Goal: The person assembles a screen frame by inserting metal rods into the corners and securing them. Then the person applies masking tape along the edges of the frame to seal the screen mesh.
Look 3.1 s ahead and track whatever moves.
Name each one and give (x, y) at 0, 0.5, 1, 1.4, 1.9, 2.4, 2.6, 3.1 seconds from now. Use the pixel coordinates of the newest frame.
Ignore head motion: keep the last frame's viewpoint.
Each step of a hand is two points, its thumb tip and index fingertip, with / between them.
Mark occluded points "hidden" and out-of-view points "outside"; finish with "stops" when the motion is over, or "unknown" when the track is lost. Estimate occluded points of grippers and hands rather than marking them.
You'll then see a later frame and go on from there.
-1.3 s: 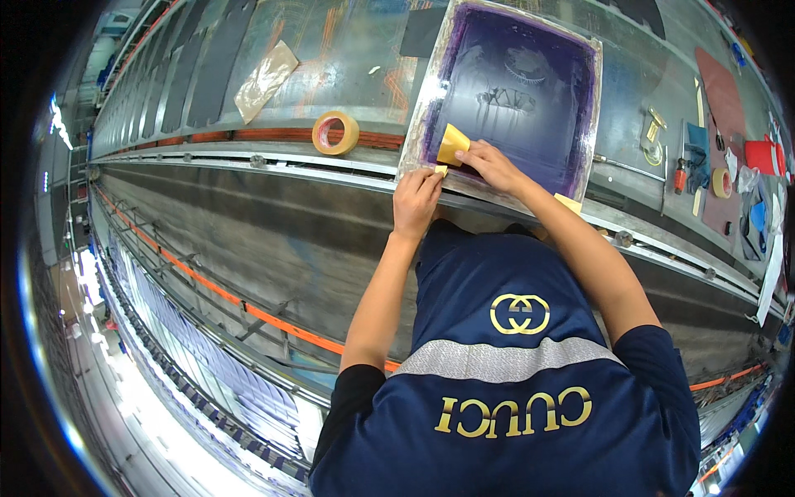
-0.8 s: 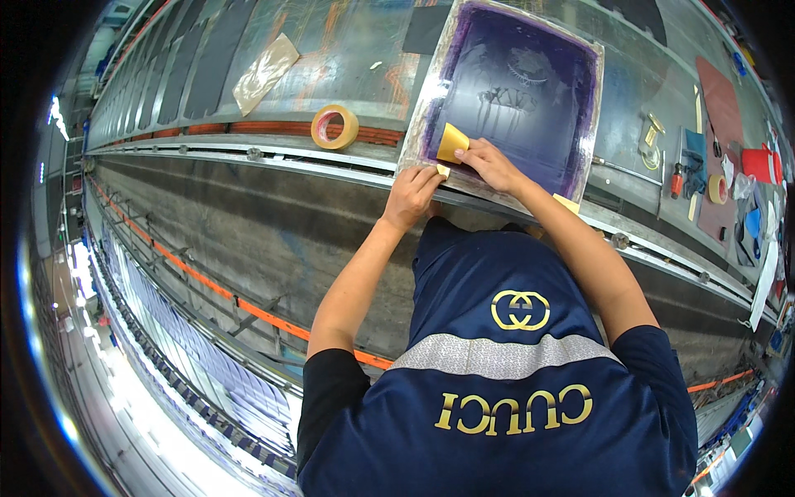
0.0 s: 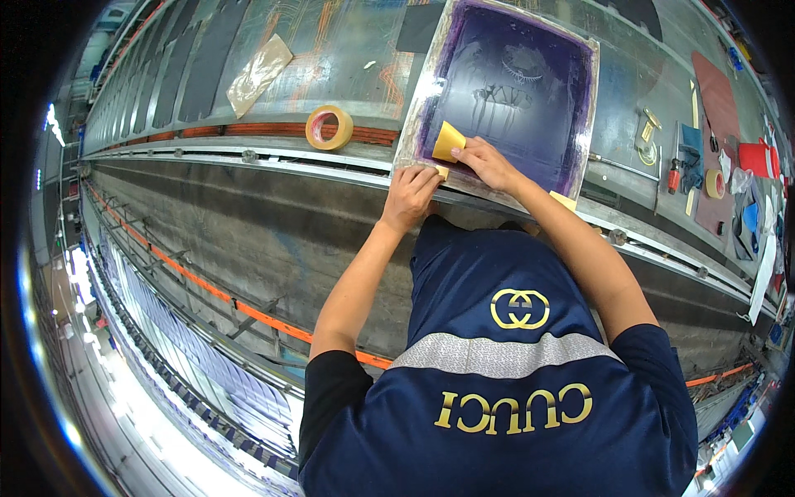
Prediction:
right hand: (453, 151)/(451, 156) (451, 159)/(451, 163) (455, 151)/(451, 157) (460, 137)/(451, 145) (462, 127)/(451, 138) (454, 141)/(449, 149) stops

